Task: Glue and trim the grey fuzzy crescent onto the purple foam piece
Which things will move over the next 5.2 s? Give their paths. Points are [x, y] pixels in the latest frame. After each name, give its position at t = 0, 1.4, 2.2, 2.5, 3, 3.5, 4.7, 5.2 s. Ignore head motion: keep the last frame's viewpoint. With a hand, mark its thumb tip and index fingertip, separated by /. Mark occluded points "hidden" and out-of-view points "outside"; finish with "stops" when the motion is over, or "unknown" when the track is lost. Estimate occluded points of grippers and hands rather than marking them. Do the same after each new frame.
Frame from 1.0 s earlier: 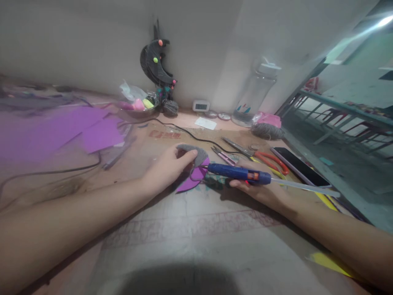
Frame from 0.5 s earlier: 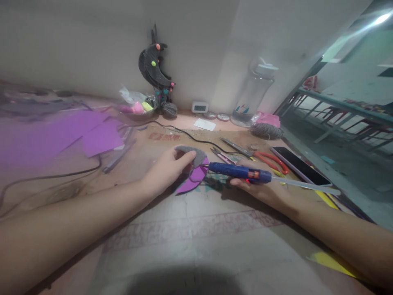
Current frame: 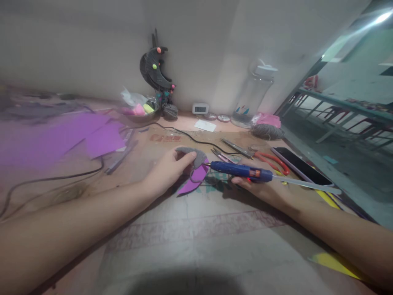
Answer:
grey and purple foam crescent: [198, 172] [201, 171] [202, 173] [203, 172] [201, 169] [201, 168] [205, 175] [207, 179]
blue hot glue gun: [243, 172] [243, 160] [224, 113] [220, 117] stops
left hand: [198, 154]/[197, 159] [198, 154]/[195, 161] [199, 155]/[197, 162] [200, 156]/[197, 162] [199, 152]/[195, 158] [197, 150]/[192, 159] [200, 159]/[196, 164] [205, 166]/[201, 170]
right hand: [228, 179]/[239, 180] [233, 164]/[236, 167] [222, 120]/[224, 118] [217, 124]/[220, 124] [221, 149]/[225, 151] [214, 180]/[212, 173] [221, 165]/[220, 171] [220, 167]/[218, 171]

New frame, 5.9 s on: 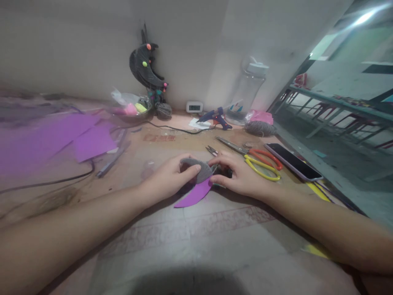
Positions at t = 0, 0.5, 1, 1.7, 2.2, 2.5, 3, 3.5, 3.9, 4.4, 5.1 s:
grey and purple foam crescent: [202, 180] [203, 179] [200, 177] [201, 179] [201, 178] [200, 175] [206, 167] [205, 170] [203, 174] [202, 176] [205, 176]
left hand: [200, 167]/[199, 172] [202, 166]/[201, 171] [203, 164]/[192, 180] [205, 171]/[203, 177] [209, 178]/[208, 175] [206, 176]/[198, 181] [195, 152]/[199, 167] [199, 159]/[193, 170] [204, 170]/[196, 178] [205, 170]/[200, 177] [204, 171]/[197, 182]
right hand: [209, 179]/[208, 169] [210, 172]/[210, 175] [211, 172]/[209, 174] [210, 172]/[209, 174] [211, 170]/[210, 173] [211, 172]/[212, 175] [214, 163]/[214, 167] [213, 163]/[214, 167] [212, 166]/[213, 170] [211, 168]/[211, 172] [213, 165]/[213, 171]

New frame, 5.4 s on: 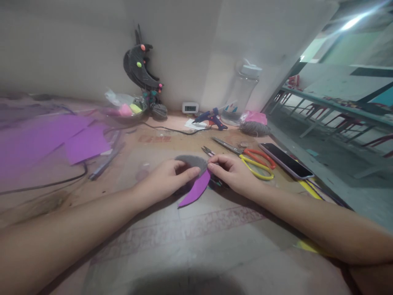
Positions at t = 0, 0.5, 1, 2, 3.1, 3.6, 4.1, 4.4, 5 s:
pink thread snips: [209, 152] [209, 152] [209, 152] [215, 153] [222, 174] [223, 174] [222, 160] [218, 166] [215, 171]
right hand: [206, 165]/[207, 171] [207, 169]/[205, 168] [208, 163]/[207, 169] [220, 155]/[213, 152] [205, 178]/[211, 186] [206, 177]/[209, 183] [216, 170]/[208, 164] [219, 173]/[206, 156] [216, 172]/[208, 165]

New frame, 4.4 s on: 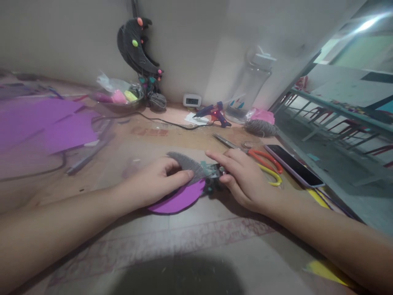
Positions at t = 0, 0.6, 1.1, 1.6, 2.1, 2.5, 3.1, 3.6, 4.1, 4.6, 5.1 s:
pink thread snips: [221, 170] [216, 174] [211, 175] [215, 170] [210, 175] [210, 176] [217, 166] [226, 179] [223, 171] [213, 173] [210, 175]
left hand: [193, 172]/[181, 186] [193, 174]/[180, 188] [195, 175]/[180, 188] [195, 175]/[180, 188] [195, 175]/[181, 188] [194, 175]/[181, 188] [194, 172]/[183, 186] [198, 178]/[181, 189] [191, 174]/[191, 179] [192, 173]/[190, 179] [192, 172]/[187, 180]
right hand: [220, 177]/[206, 155] [217, 175]/[208, 166] [214, 177]/[205, 168] [217, 174]/[207, 164] [212, 179]/[205, 169] [212, 178]/[204, 171] [221, 169]/[209, 162] [205, 182]/[205, 188] [219, 181]/[209, 168] [214, 176]/[204, 166] [213, 178]/[204, 167]

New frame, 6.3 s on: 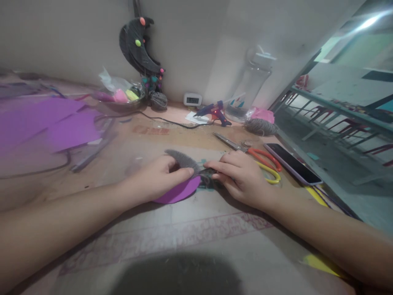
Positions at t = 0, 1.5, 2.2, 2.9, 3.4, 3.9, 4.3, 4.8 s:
left hand: [193, 169]/[185, 179] [193, 170]/[191, 178] [193, 169]/[193, 176] [193, 168]/[189, 176] [194, 169]/[187, 177] [195, 169]/[192, 178] [194, 169]/[190, 178] [194, 169]/[188, 178]

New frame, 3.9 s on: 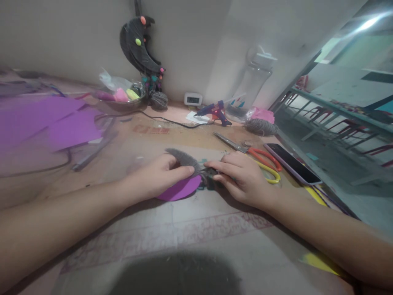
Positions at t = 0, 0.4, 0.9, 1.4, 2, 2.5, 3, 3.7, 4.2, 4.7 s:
grey and purple foam crescent: [187, 175] [187, 176] [187, 175] [188, 175] [188, 175] [189, 176] [188, 172] [189, 169] [189, 169] [187, 165]
pink thread snips: [211, 171] [209, 172] [210, 171] [209, 172] [229, 156] [220, 152] [222, 152] stops
left hand: [196, 169]/[193, 177] [195, 168]/[191, 177] [195, 168]/[189, 177] [195, 169]/[191, 177] [196, 169]/[192, 178] [199, 168]/[185, 179] [193, 154]/[178, 170] [196, 160]/[181, 173] [195, 162]/[186, 169] [195, 158]/[187, 163]
right hand: [215, 177]/[206, 166] [213, 176]/[204, 167] [214, 176]/[205, 167] [213, 178]/[205, 166] [223, 161]/[214, 150] [221, 153]/[215, 138] [218, 157]/[209, 152] [201, 171]/[199, 178] [205, 165]/[205, 174] [197, 166]/[200, 175]

